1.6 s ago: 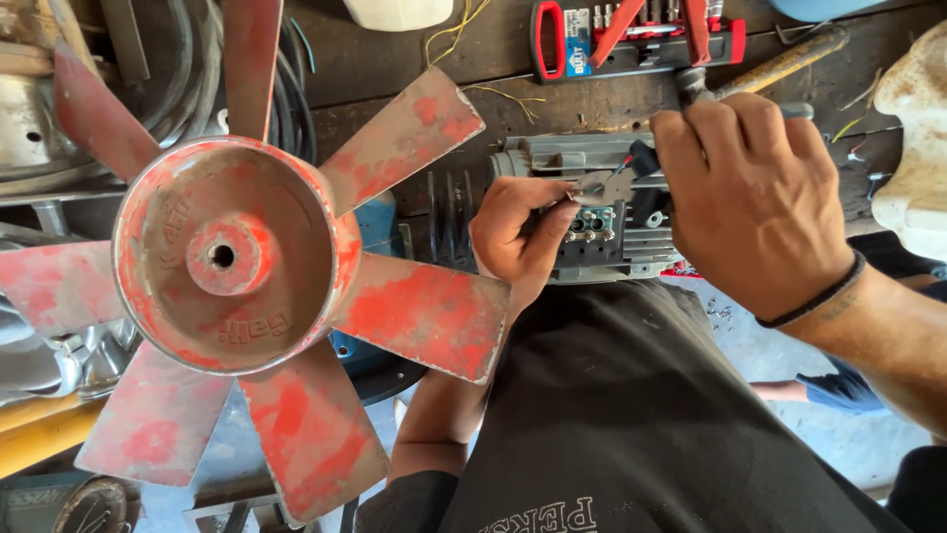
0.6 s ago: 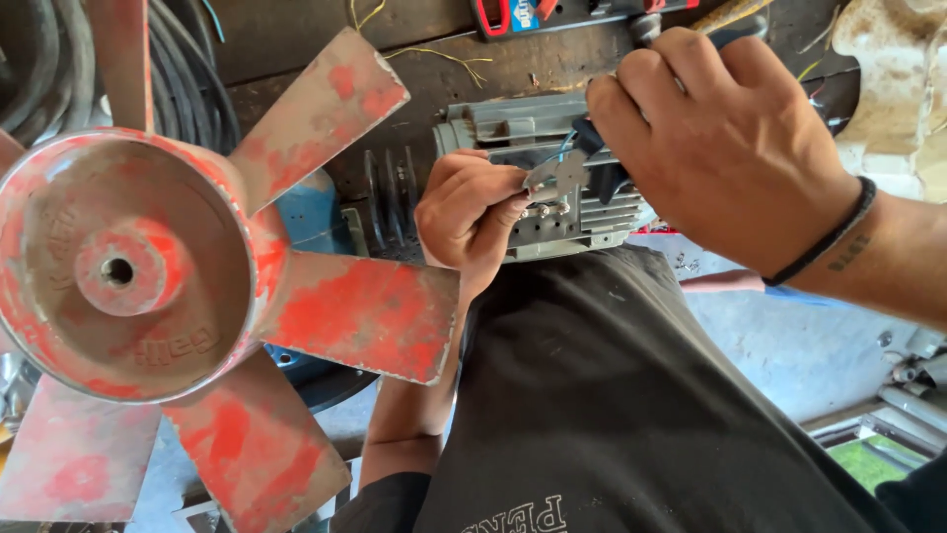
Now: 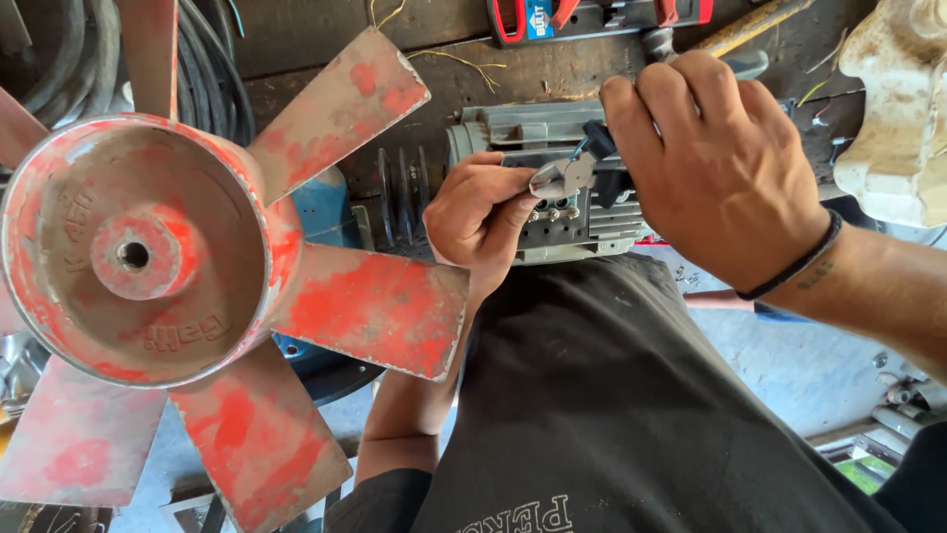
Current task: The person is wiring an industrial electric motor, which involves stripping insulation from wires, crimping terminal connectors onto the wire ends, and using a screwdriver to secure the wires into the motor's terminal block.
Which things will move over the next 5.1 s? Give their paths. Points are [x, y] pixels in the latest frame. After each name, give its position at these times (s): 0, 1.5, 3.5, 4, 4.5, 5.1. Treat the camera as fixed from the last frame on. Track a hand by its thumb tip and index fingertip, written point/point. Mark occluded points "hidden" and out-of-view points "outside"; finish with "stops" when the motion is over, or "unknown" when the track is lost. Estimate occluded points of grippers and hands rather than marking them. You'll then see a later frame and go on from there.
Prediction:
blue-handled cutting pliers: [595, 163] [592, 159] [608, 122] [722, 53] [728, 82] [707, 119]
blue wire with red ring terminal: [530, 188] [530, 187] [524, 155] [539, 154] [556, 153] hidden
left hand: [532, 191]/[534, 186] [536, 192]/[537, 180] [519, 167]/[533, 161] [539, 164]/[558, 150] [537, 132]/[549, 120] [545, 130]/[549, 115]
right hand: [639, 101]/[623, 85] [658, 88]/[666, 137] [660, 28]/[643, 51] [741, 87]/[750, 31] [720, 115]/[723, 79] [693, 113]/[699, 75]

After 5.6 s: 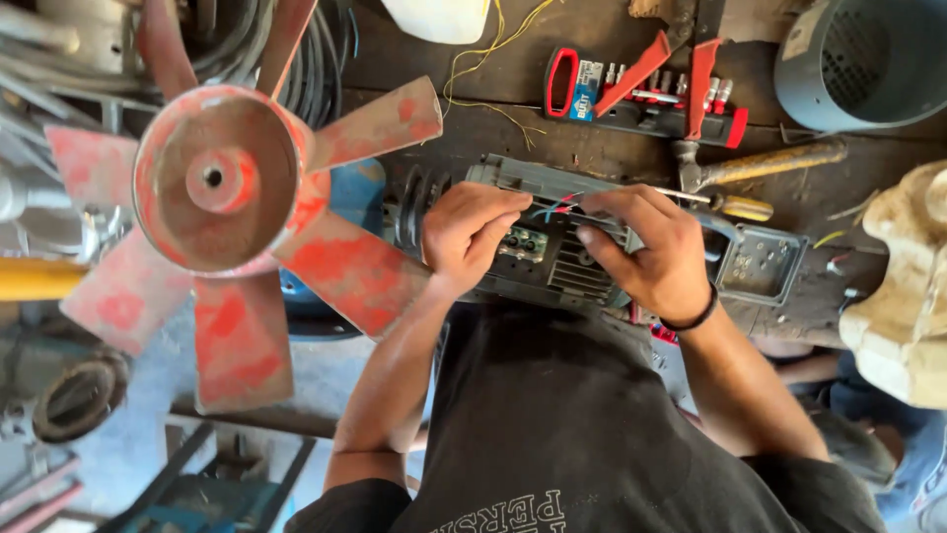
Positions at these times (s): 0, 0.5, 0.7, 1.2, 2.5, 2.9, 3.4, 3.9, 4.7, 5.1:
blue wire with red ring terminal: hidden [502, 205] [504, 211] [509, 224] hidden hidden hidden hidden hidden [506, 221]
blue wire with red ring terminal: [556, 210] [552, 223] [543, 231] [531, 242] hidden hidden hidden hidden hidden [544, 229]
left hand: [516, 213]/[530, 199] [496, 214]/[516, 216] [497, 239]/[520, 236] [513, 237]/[517, 211] [508, 232]/[503, 209] [508, 232]/[501, 209] [508, 220]/[520, 196] [504, 224]/[519, 202] [494, 213]/[517, 199] [494, 227]/[514, 195]
right hand: [579, 233]/[580, 203] [554, 238]/[569, 232] [548, 256]/[558, 253] [552, 263]/[540, 252] [518, 231]/[506, 225] [507, 233]/[497, 226] [514, 242]/[510, 227] [500, 241]/[509, 233] [495, 224]/[510, 214] [557, 259]/[550, 223]

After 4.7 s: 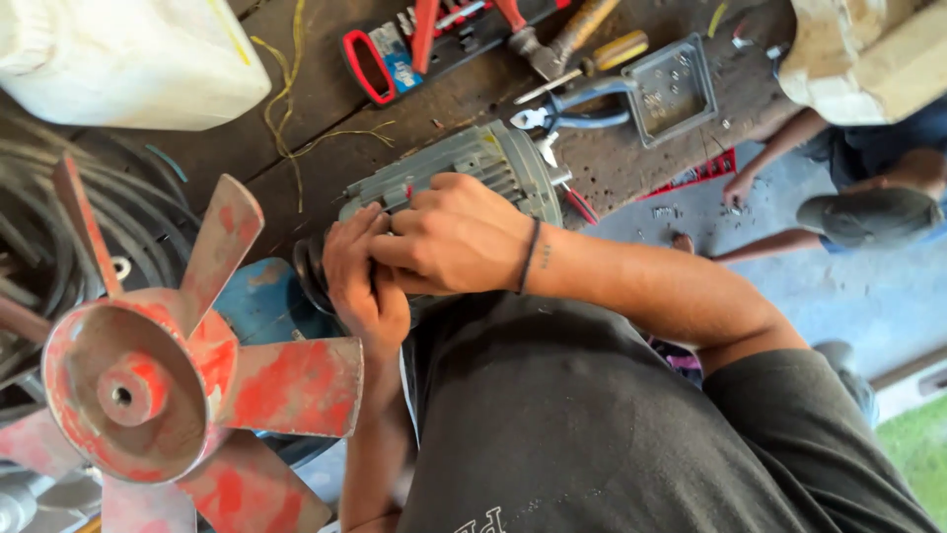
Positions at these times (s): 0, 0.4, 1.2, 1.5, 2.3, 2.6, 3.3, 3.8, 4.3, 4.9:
blue wire with red ring terminal: hidden [390, 251] [395, 240] [391, 241] [391, 251] [392, 245] [378, 258] [390, 255] [396, 248] [400, 232]
left hand: [379, 249]/[390, 219] [384, 264]/[379, 225] [385, 244]/[394, 219] [378, 230]/[388, 225] [378, 246]/[395, 243] [376, 238]/[394, 247] [357, 262]/[370, 247] [374, 249]/[376, 243] [379, 244]/[385, 235] [437, 271]/[377, 221]
right hand: [379, 265]/[387, 244] [461, 250]/[430, 223] [445, 250]/[425, 226] [444, 246]/[426, 229] [445, 252]/[428, 235] [445, 246]/[426, 238] [714, 117]/[708, 106] [674, 123]/[686, 120] [664, 114]/[687, 110] [677, 111]/[676, 110]

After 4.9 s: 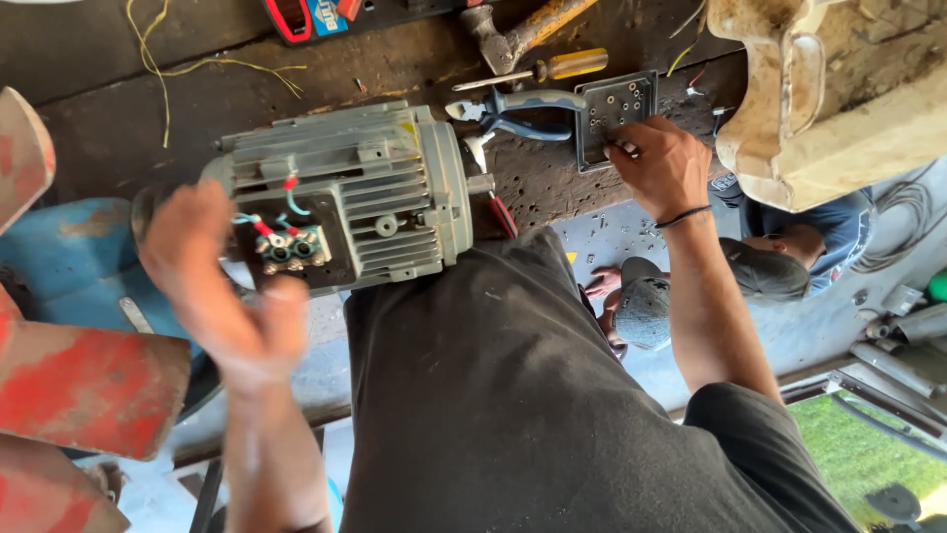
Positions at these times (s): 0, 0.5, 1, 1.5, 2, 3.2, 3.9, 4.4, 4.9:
left hand: [281, 286]/[217, 203] [604, 206]/[600, 202] [588, 136]/[584, 148] [578, 133]/[584, 149] [577, 128]/[585, 150] [564, 145]/[575, 149] [577, 132]/[571, 151] [568, 135]/[562, 150] [572, 140]/[568, 157]
right hand: [613, 141]/[613, 139] [599, 148]/[614, 135] [619, 133]/[626, 121] [637, 118]/[641, 111] [634, 119]/[640, 111] [640, 114]/[639, 107] [631, 121]/[637, 109] [620, 138]/[623, 124] [617, 142]/[621, 127]

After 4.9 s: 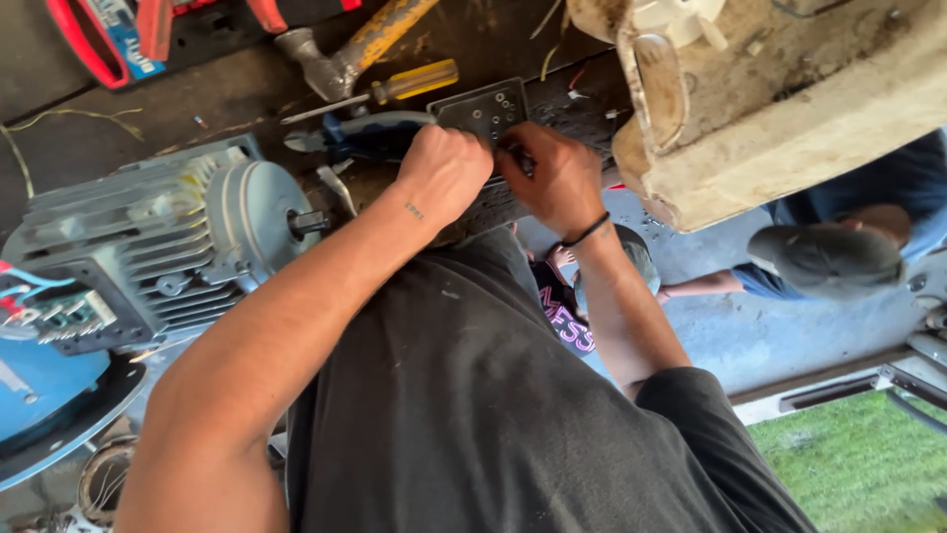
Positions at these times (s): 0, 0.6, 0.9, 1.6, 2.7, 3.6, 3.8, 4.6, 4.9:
small metal nut: hidden [420, 255] [385, 278] [144, 397] outside hidden hidden hidden hidden
left hand: [465, 153]/[462, 172] [415, 270]/[416, 267] [389, 284]/[397, 281] [148, 415]/[144, 373] [19, 361]/outside [285, 368]/[300, 354] [312, 344]/[331, 329] [324, 350]/[346, 337] [344, 350]/[366, 336]
right hand: [498, 157]/[504, 140] [426, 261]/[428, 242] [386, 289]/[381, 276] [145, 413]/[145, 382] outside [488, 158]/[495, 147] [493, 159]/[508, 156] [498, 158]/[520, 156] [491, 159]/[518, 156]

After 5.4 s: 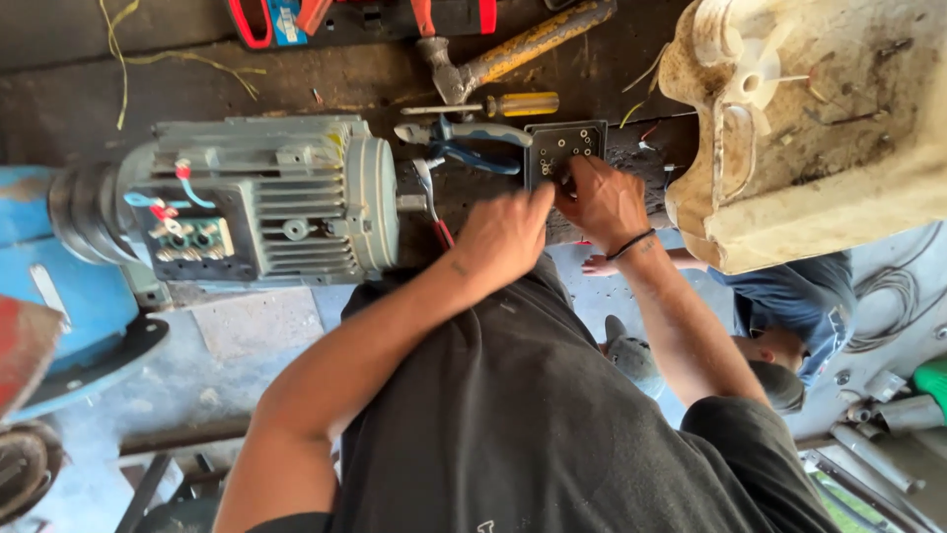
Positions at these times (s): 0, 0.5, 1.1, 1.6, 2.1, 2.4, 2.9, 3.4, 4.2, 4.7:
small metal washer: hidden hidden hidden [556, 205] hidden hidden hidden [235, 321] [214, 260] [200, 246]
left hand: [539, 224]/[546, 202] [549, 164]/[545, 176] [552, 159]/[549, 171] [548, 200]/[548, 194] [453, 258]/[462, 249] [306, 331]/[305, 318] [206, 339]/[215, 331] [244, 333]/[251, 320] [232, 332]/[243, 322] [222, 324]/[233, 317]
right hand: [556, 194]/[575, 182] [561, 187]/[578, 177] [566, 188]/[576, 176] [561, 211]/[569, 194] [461, 249]/[470, 239] [286, 276]/[292, 256] [260, 239]/[266, 224] [228, 336]/[214, 324] [221, 272]/[209, 256] [218, 249]/[207, 249]

